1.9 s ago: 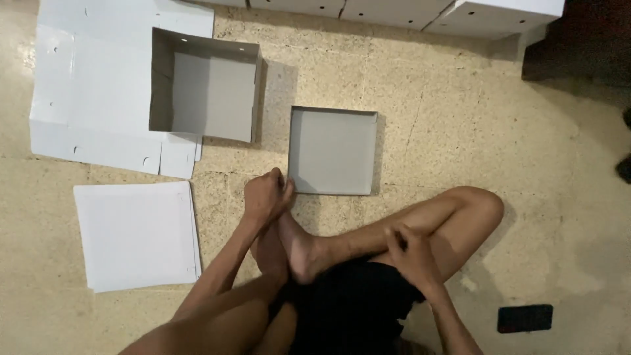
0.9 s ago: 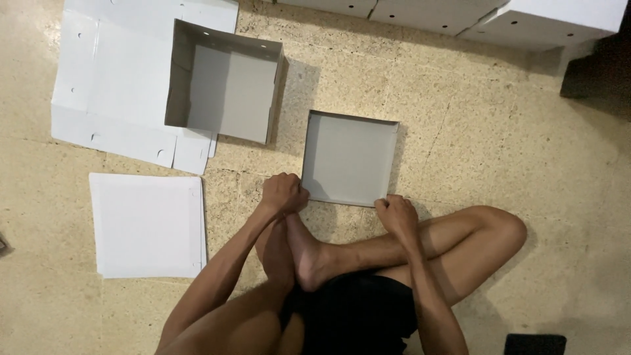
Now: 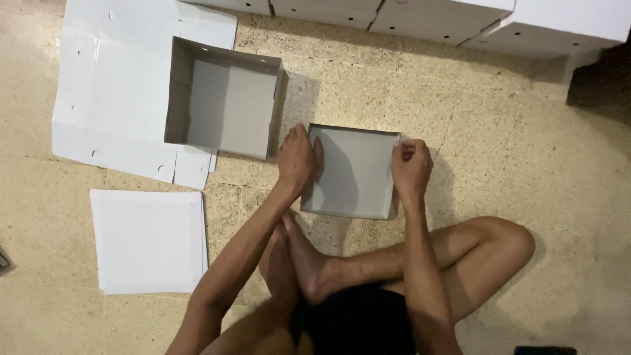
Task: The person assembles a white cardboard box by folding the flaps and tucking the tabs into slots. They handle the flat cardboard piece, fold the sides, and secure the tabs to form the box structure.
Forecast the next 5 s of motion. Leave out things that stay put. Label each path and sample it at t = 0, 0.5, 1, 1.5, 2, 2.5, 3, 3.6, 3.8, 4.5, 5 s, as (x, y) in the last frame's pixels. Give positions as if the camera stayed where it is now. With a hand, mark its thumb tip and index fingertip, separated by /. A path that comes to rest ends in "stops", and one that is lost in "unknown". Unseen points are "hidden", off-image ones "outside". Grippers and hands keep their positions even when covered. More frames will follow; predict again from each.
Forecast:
shallow white box lid: (352, 172) (353, 170) (373, 189) (346, 199) (366, 156) (322, 143) (259, 152) (265, 152) (261, 149) (272, 156) (273, 159)
deep cardboard box base with holes: (224, 100) (224, 100) (224, 100) (224, 100) (246, 128) (237, 158) hidden hidden hidden hidden hidden
left hand: (317, 139)/(306, 138) (311, 127)/(310, 128) (332, 160)/(335, 143) (327, 168)/(321, 135) (285, 179)/(297, 159) (230, 188)/(249, 178) (223, 206)/(217, 197) (228, 200)/(221, 189) (224, 197)/(218, 188) (240, 212)/(238, 213) (244, 214)/(240, 216)
right hand: (399, 145)/(404, 145) (402, 143)/(404, 143) (425, 177)/(398, 170) (374, 200)/(352, 205) (389, 182)/(369, 175) (348, 154)/(352, 138) (282, 151)/(299, 136) (293, 157)/(309, 140) (298, 157)/(309, 135) (324, 174)/(325, 180) (319, 180)/(325, 183)

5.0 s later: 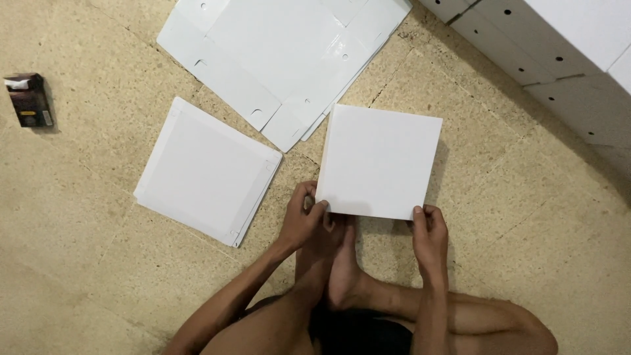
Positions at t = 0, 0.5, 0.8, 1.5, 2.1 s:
shallow white box lid: (380, 163) (379, 163) (378, 161) outside outside
left hand: (325, 200)/(316, 198) (333, 198)/(322, 189) (327, 190)/(314, 181) outside outside
right hand: (419, 208)/(415, 210) (427, 201)/(418, 194) (429, 212)/(417, 197) (571, 36)/(542, 32) outside

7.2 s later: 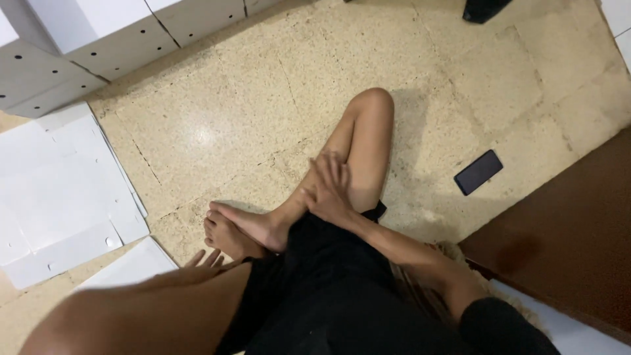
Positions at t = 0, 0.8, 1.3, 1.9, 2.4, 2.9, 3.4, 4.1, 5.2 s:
flat grey and white box blank: (57, 192) (57, 192) (57, 192) (57, 192) outside outside (179, 136) (221, 111) (223, 128)
right hand: (299, 190)/(309, 161) (138, 191)/(124, 162) (62, 168)/(56, 126) (58, 166)/(56, 129) (28, 156)/(33, 146) outside (277, 151)/(264, 154) (295, 127)/(300, 117) (296, 132)/(305, 122)

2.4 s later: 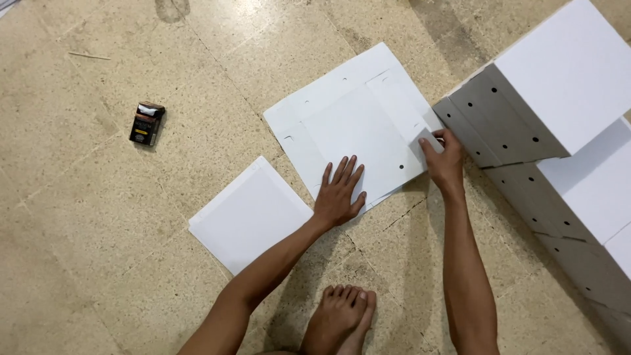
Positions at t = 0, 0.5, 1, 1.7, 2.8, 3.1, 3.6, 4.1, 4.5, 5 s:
flat grey and white box blank: (355, 130) (384, 134) (486, 301) (512, 328) (490, 329) (487, 335) (474, 324) (469, 320) (475, 324) (475, 322)
left hand: (365, 193)/(364, 166) (351, 192)/(331, 170) (377, 232)/(397, 246) (402, 289)/(405, 274) (430, 308)/(428, 288) (397, 328)/(397, 306) (383, 321)/(385, 294) (387, 310)/(382, 289) (384, 319)/(396, 300) (393, 305)/(392, 294)
right hand: (422, 138)/(430, 137) (454, 213)/(467, 212) outside outside outside outside outside (413, 353)/outside stops

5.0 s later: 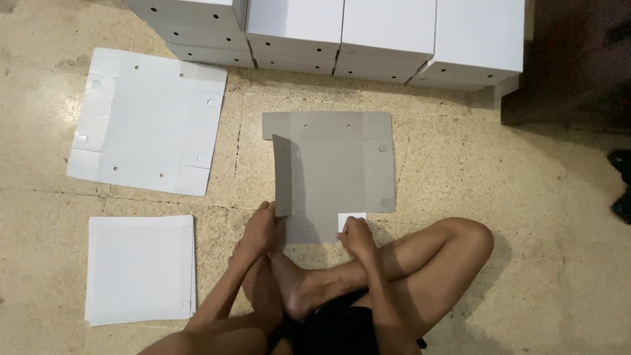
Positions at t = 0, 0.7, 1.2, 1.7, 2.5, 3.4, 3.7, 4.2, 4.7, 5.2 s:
flat grey and white box blank: (330, 176) (334, 165) (335, 165) (334, 163) (324, 164) stops
left hand: (283, 220)/(279, 214) (312, 244)/(319, 228) (337, 244)/(339, 213) (341, 242)/(346, 215) (347, 229)/(353, 206) (346, 227)/(350, 201) (344, 233)/(350, 201) (346, 229)/(344, 199) (332, 231)/(329, 189) (293, 205)/(277, 180)
right hand: (337, 235)/(346, 235) (338, 231)/(344, 233) (337, 228)/(347, 223) (345, 240)/(354, 224) (358, 209)/(352, 196) (347, 181)/(360, 166) (340, 200)/(355, 185) (344, 162)/(357, 147) (332, 201)/(343, 179) (310, 212)/(328, 188)

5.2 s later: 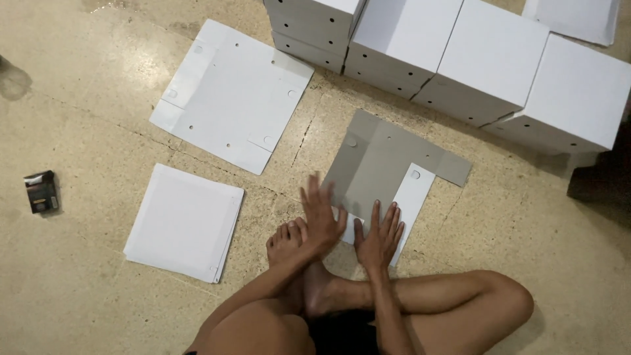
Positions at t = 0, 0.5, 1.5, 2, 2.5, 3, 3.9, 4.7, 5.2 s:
left hand: (342, 210)/(336, 183) (352, 218)/(364, 202) (371, 181)/(374, 159) (372, 176)/(374, 152) (356, 208)/(364, 186) (384, 250)/(397, 216) stops
right hand: (354, 222)/(377, 204) (354, 221)/(380, 204) (355, 221)/(367, 203) (355, 222)/(367, 205) (355, 230)/(366, 210) (385, 243)/(399, 219) (451, 168)/(449, 166) (403, 169)/(418, 165) (404, 175)/(417, 160)

